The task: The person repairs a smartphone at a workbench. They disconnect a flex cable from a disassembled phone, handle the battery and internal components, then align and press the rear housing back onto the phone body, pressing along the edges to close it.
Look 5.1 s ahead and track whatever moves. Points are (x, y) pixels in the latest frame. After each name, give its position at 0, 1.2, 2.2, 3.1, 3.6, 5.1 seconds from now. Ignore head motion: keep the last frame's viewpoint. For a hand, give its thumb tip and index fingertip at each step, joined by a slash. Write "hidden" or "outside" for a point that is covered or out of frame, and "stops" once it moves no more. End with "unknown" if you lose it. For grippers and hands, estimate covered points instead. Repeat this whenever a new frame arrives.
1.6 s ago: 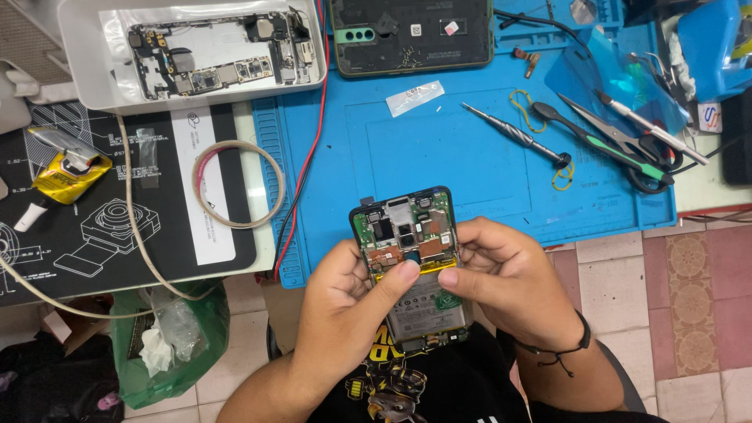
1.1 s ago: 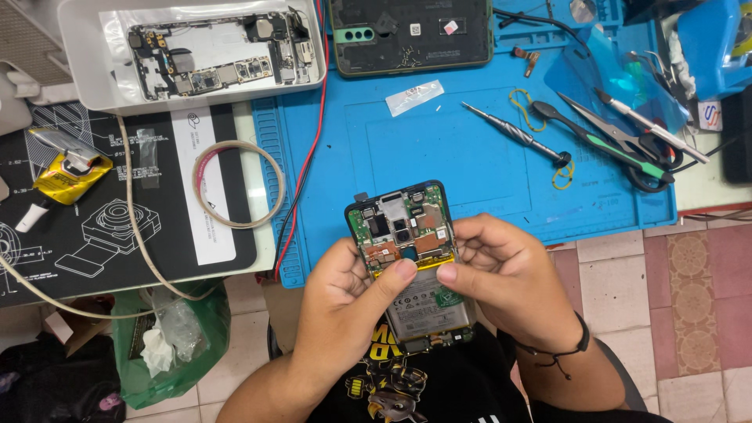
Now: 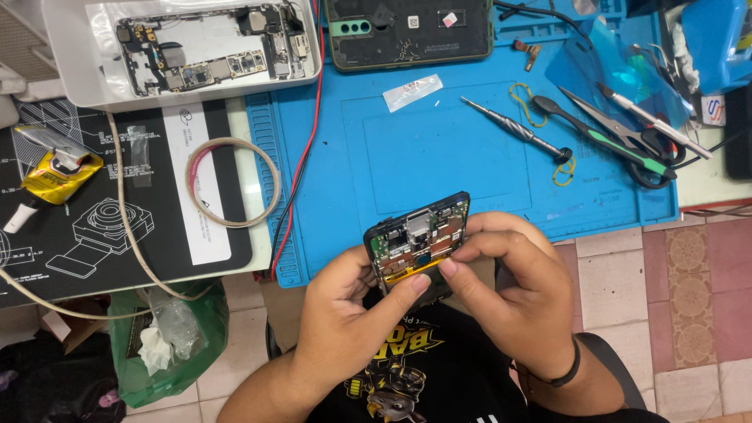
opened smartphone body with battery: (421, 256) (432, 271) (419, 259) (417, 261) (415, 264) (421, 273)
left hand: (422, 286)/(414, 246) (427, 302)/(428, 257) (423, 279)/(414, 241) (417, 271)/(411, 231) (419, 271)/(410, 225) (422, 286)/(419, 238)
right hand: (447, 263)/(462, 252) (457, 284)/(455, 258) (451, 267)/(460, 252) (446, 270)/(457, 257) (447, 288)/(457, 254) (448, 293)/(444, 255)

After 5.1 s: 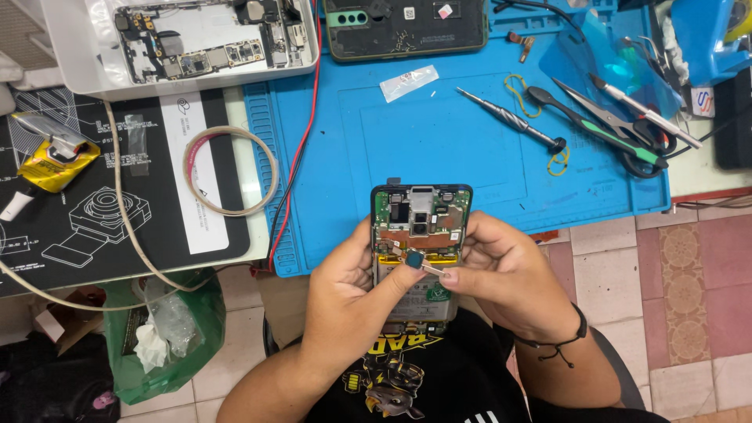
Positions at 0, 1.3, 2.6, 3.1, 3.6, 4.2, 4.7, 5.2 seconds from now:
opened smartphone body with battery: (418, 258) (395, 219) (405, 174) stops
dark phone housing frame: hidden hidden outside outside outside outside (411, 212) (442, 258)
left hand: (419, 266)/(416, 220) (375, 228)/(361, 202) (365, 317)/(356, 280) (364, 303)/(357, 264) (371, 266)/(367, 236) (433, 136)/(401, 67) (404, 234)/(368, 118) (426, 290)/(427, 171)
right hand: (445, 275)/(441, 238) (400, 295)/(439, 195) outside outside outside outside (471, 216)/(478, 190) (461, 174)/(479, 145)

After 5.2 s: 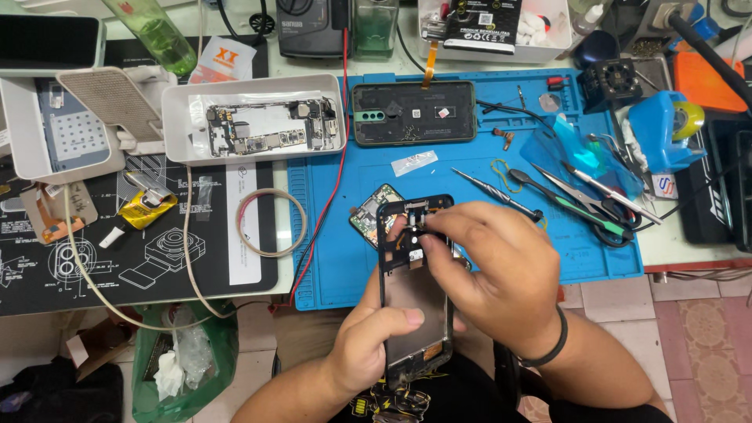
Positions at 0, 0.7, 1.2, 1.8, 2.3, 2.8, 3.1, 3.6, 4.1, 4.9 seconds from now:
dark phone housing frame: (416, 291) (423, 306) (440, 318) (442, 325) (439, 323) (444, 319) (444, 321) (444, 321) (439, 316) (434, 313)
left hand: (406, 317)/(415, 232) (414, 335)/(425, 243) (423, 351)/(447, 259) (422, 354)/(458, 281) (415, 353)/(463, 295) (425, 348)/(467, 297) (423, 348)/(463, 298) (424, 349)/(472, 312) (419, 333)/(457, 287) (400, 322)/(453, 285)
right hand: (427, 236)/(434, 219) (448, 245)/(459, 221) (470, 262)/(472, 230) (476, 266)/(482, 239) (466, 291)/(458, 248) (464, 274)/(462, 249) (463, 275)/(465, 259) (461, 276)/(469, 263) (457, 266)/(452, 237) (454, 261)/(453, 238)

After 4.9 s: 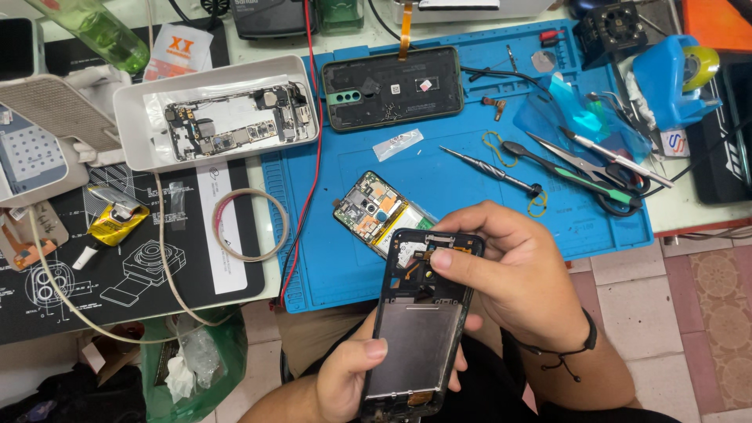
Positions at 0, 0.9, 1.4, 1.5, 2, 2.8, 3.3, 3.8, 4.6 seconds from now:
opened smartphone body with battery: (388, 219) (388, 219) (387, 228) (386, 228) (389, 239) (439, 219) (439, 222) (431, 237) (412, 245)
dark phone housing frame: (422, 320) (351, 317) (281, 319) (281, 316) (296, 297) (359, 262) (374, 257) (387, 255) (399, 244)
left hand: (381, 339)/(443, 283) (314, 330)/(389, 285) (241, 334)/(287, 277) (241, 332)/(288, 276) (273, 315)/(286, 253) (348, 288)/(339, 215) (373, 288)/(357, 211) (399, 291)/(364, 213) (434, 327)/(386, 217)
right hand: (441, 259)/(439, 233) (433, 240)/(431, 207) (390, 270)/(411, 205) (390, 272)/(413, 212) (419, 230)/(408, 225) (483, 192)/(439, 194) (483, 204)/(433, 198) (457, 252)/(442, 216) (426, 297)/(419, 244)

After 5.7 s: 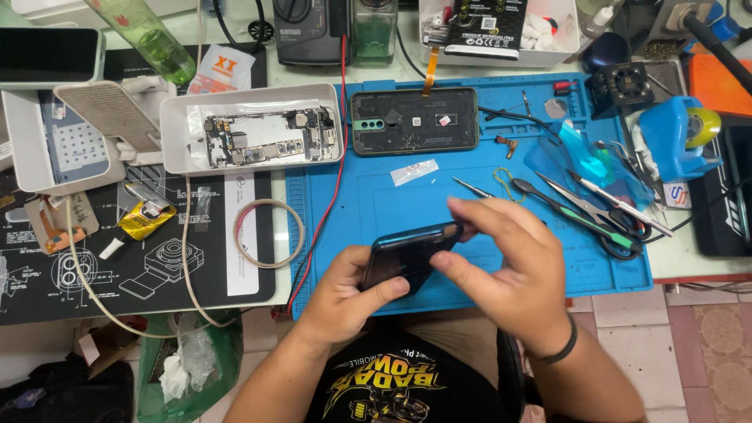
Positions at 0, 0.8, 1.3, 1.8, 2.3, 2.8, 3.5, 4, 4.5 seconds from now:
opened smartphone body with battery: (405, 263) (396, 261) (404, 262) (392, 264) (411, 278) (398, 279) (406, 285) (369, 245) (374, 240)
dark phone housing frame: (414, 243) (395, 248) (403, 251) (393, 255) (416, 270) (403, 273) (413, 238) (398, 240) (408, 236)
left hand: (398, 287)/(394, 260) (387, 270)/(386, 243) (399, 275)/(396, 242) (393, 278)/(386, 258) (415, 289)/(419, 256) (414, 291)/(419, 258) (380, 260)/(387, 226) (329, 221)/(331, 188) (393, 268)/(345, 177)
right hand: (440, 257)/(456, 214) (421, 258)/(424, 234) (427, 267)/(415, 239) (412, 273)/(400, 246) (424, 290)/(426, 258) (425, 288)/(417, 260) (419, 284)/(475, 288) (397, 298)/(450, 296) (408, 290)/(460, 293)

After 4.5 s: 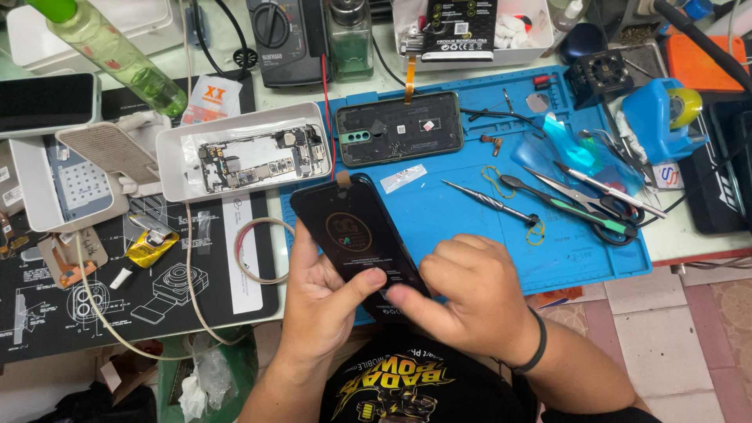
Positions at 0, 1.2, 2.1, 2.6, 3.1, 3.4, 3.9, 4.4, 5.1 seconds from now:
opened smartphone body with battery: (360, 250) (365, 292) (355, 269) (371, 260) (382, 254) (384, 269) (378, 292) stops
dark phone housing frame: (391, 243) (364, 282) (356, 262) (373, 251) (383, 239) (386, 232) (381, 237) (410, 279) (405, 291)
left hand: (380, 275)/(329, 192) (338, 313)/(314, 280) (359, 277)/(352, 254) (379, 281)/(364, 234) (384, 263)/(373, 229) (375, 264)/(373, 237) (365, 270)/(365, 243) (364, 265)/(365, 244) (363, 264)/(360, 236)
right hand: (395, 295)/(444, 294) (371, 302)/(369, 274) (380, 279)/(378, 258) (412, 268)/(413, 245) (402, 284)/(415, 233) (393, 272)/(443, 259) (380, 285)/(436, 287) (382, 299)/(436, 298) (424, 300)/(417, 274)

